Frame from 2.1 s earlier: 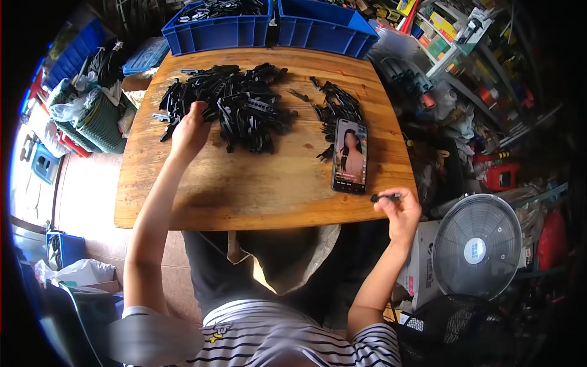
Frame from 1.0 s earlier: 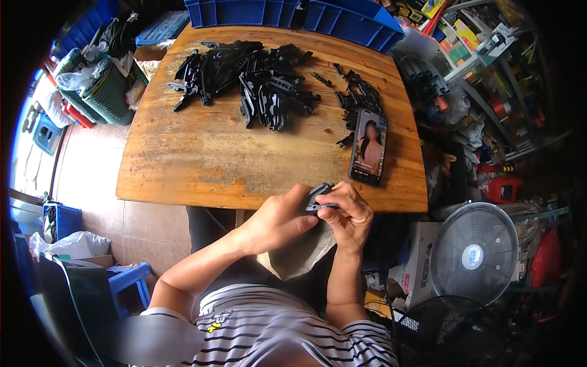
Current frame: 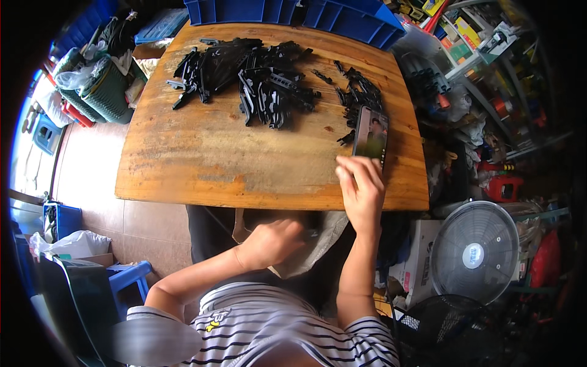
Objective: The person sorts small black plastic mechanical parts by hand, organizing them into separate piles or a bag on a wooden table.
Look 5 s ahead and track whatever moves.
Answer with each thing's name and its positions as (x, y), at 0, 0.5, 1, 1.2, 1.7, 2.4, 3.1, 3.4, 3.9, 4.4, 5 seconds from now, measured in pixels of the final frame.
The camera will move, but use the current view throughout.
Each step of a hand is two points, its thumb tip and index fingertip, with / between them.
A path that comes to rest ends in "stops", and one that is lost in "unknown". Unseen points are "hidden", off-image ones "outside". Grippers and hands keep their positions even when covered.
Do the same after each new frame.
long black plastic lever: hidden (248, 95) (233, 112) (229, 107) (286, 161) (317, 184) (318, 200) (310, 224) (306, 214) (303, 233) hidden
small black plastic clip: hidden hidden (308, 166) (308, 169) (303, 187) (322, 194) (325, 205) (315, 231) (311, 217) hidden hidden
left hand: (298, 247)/(298, 229) (259, 120)/(253, 103) (227, 123)/(226, 111) (225, 123)/(223, 112) (278, 180)/(288, 167) (315, 207)/(306, 188) (319, 213)/(316, 196) (306, 242)/(302, 226) (304, 229)/(298, 213) (295, 245)/(292, 228) (243, 123)/(244, 107)
right hand: (342, 169)/(344, 160) (325, 144)/(321, 142) (305, 173)/(309, 161) (304, 176)/(308, 161) (304, 194)/(304, 179) (315, 199)/(322, 187) (322, 211)/(338, 200) (343, 214)/(339, 199) (304, 219)/(308, 206) (325, 200)/(325, 189) (327, 100)/(330, 91)

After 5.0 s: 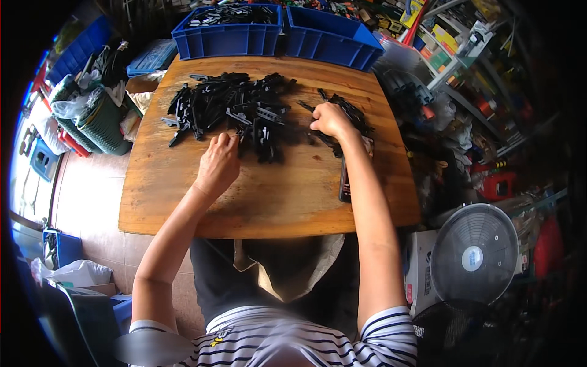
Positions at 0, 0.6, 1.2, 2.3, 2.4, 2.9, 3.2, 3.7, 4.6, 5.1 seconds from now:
long black plastic lever: (240, 142) (256, 170) (261, 173) (298, 195) (298, 195) (299, 200) (302, 209) (307, 229) hidden hidden
small black plastic clip: hidden hidden (306, 164) (308, 201) (310, 201) (312, 204) (316, 211) (318, 229) hidden hidden
long black plastic lever: hidden (243, 147) (243, 147) (243, 147) (243, 147) (243, 147) (243, 147) (243, 147) (259, 181) (300, 203)
small black plastic clip: hidden hidden hidden (309, 184) (309, 184) (309, 184) (309, 184) (309, 184) (281, 223) (301, 218)
left hand: (235, 156)/(235, 140) (256, 181)/(254, 181) (264, 182)/(259, 188) (292, 214)/(292, 195) (293, 215)/(293, 195) (304, 218)/(288, 212) (307, 225)/(291, 218) (293, 217)/(293, 205) (242, 177)/(246, 162) (292, 222)/(294, 210)
right hand: (313, 127)/(316, 118) (306, 137)/(311, 131) (308, 169)/(307, 153) (300, 199)/(304, 192) (301, 199)/(305, 192) (302, 206)/(308, 188) (304, 218)/(309, 199) (306, 238)/(314, 227) (281, 229)/(281, 207) (308, 223)/(313, 209)

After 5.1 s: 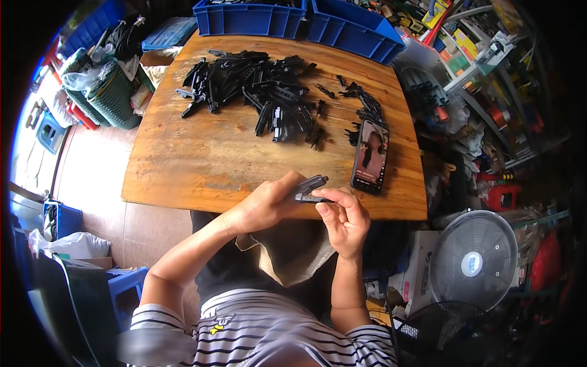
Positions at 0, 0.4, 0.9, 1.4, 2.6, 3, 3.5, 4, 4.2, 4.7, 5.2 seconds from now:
long black plastic lever: (310, 184) (316, 192) (318, 200) (317, 210) hidden hidden hidden hidden hidden hidden hidden
small black plastic clip: (312, 198) (317, 201) (323, 212) (324, 212) hidden hidden hidden hidden hidden hidden hidden
long black plastic lever: hidden hidden hidden hidden (248, 163) (280, 155) (303, 183) (314, 193) (315, 201) (309, 234) hidden
small black plastic clip: hidden hidden hidden hidden hidden hidden hidden (321, 199) (323, 205) (317, 235) hidden
left hand: (300, 203)/(302, 191) (309, 214)/(293, 199) (312, 219)/(292, 206) (311, 224)/(304, 205) (239, 165)/(248, 155) (271, 167)/(276, 167) (301, 202)/(298, 183) (305, 211)/(301, 196) (310, 218)/(304, 202) (287, 174)/(291, 157) (266, 148)/(270, 136)
right hand: (317, 205)/(323, 191) (319, 205)/(325, 193) (315, 212)/(328, 188) (312, 221)/(321, 206) (308, 175)/(307, 164) (307, 185)/(302, 178) (308, 193)/(311, 185) (310, 204)/(315, 184) (314, 211)/(322, 196) (307, 239)/(314, 225) (312, 153)/(309, 148)

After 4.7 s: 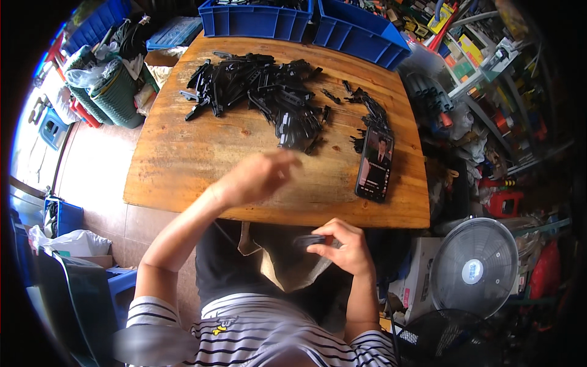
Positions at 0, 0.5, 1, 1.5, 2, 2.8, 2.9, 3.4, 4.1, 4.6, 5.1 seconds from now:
long black plastic lever: hidden (282, 126) (303, 169) (322, 194) (319, 203) hidden hidden hidden hidden hidden hidden
small black plastic clip: hidden hidden (314, 193) (325, 203) (326, 211) hidden hidden hidden hidden hidden hidden
long black plastic lever: hidden hidden hidden hidden hidden hidden hidden (258, 143) (283, 164) (315, 182) (319, 190)
small black plastic clip: hidden hidden hidden hidden hidden hidden hidden (300, 133) (292, 193) (315, 193) (324, 199)
left hand: (290, 180)/(294, 163) (269, 153)/(273, 140) (286, 182)/(288, 171) (314, 212)/(318, 189) (315, 222)/(300, 206) (278, 133)/(283, 117) (272, 133)/(281, 118) (246, 147)/(261, 134) (274, 156)/(282, 150) (301, 204)/(303, 195) (311, 211)/(307, 194)
right hand: (309, 245)/(317, 232) (315, 159)/(313, 154) (315, 199)/(320, 190) (321, 209)/(324, 192) (316, 216)/(324, 193) (317, 175)/(312, 163) (317, 145)/(310, 131) (310, 140)/(307, 133) (290, 200)/(293, 189) (314, 199)/(315, 190) (321, 203)/(323, 194)

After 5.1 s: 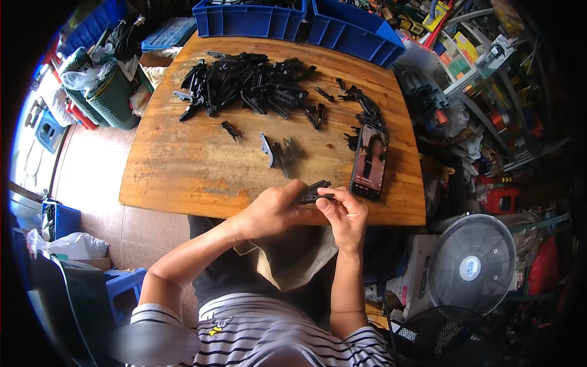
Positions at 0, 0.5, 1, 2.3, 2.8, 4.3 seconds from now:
long black plastic lever: (315, 189) (317, 197) (319, 206) (317, 207) hidden hidden
small black plastic clip: (319, 197) (325, 205) (326, 211) hidden hidden hidden
long black plastic lever: (267, 150) (267, 150) (267, 150) (267, 150) (267, 156) (315, 192)
left hand: (306, 210)/(303, 193) (312, 216)/(299, 202) (313, 221)/(309, 205) (305, 221)/(302, 204) (258, 163)/(273, 148) (308, 205)/(304, 195)
right hand: (317, 202)/(319, 192) (319, 208)/(325, 185) (320, 217)/(327, 201) (314, 214)/(313, 199) (313, 240)/(311, 225) (316, 205)/(317, 194)

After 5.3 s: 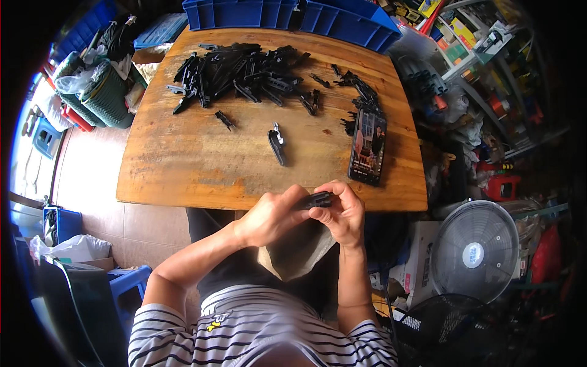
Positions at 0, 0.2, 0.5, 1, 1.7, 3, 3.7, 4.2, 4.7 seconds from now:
long black plastic lever: (277, 149) (277, 149) (274, 148) (274, 150) (257, 139) (312, 181) hidden hidden hidden
small black plastic clip: (278, 134) (278, 134) (278, 134) (278, 130) (280, 130) (313, 191) hidden hidden hidden
small black plastic clip: (225, 120) (225, 120) (225, 120) (225, 120) (225, 120) (225, 120) (225, 120) (268, 146) (277, 146)
left hand: (309, 217)/(303, 201) (306, 220)/(310, 194) (273, 169)/(285, 156) (265, 166)/(277, 153) (262, 145)/(260, 131) (308, 202)/(294, 186) (213, 124)/(227, 110) (243, 107)/(247, 98) (257, 104)/(261, 91)
right hand: (310, 209)/(316, 190) (312, 215)/(322, 197) (300, 237)/(305, 223) (284, 132)/(281, 126) (282, 140)/(286, 129) (307, 197)/(318, 172) (298, 221)/(299, 206) (274, 153)/(272, 139) (281, 149)/(283, 142)

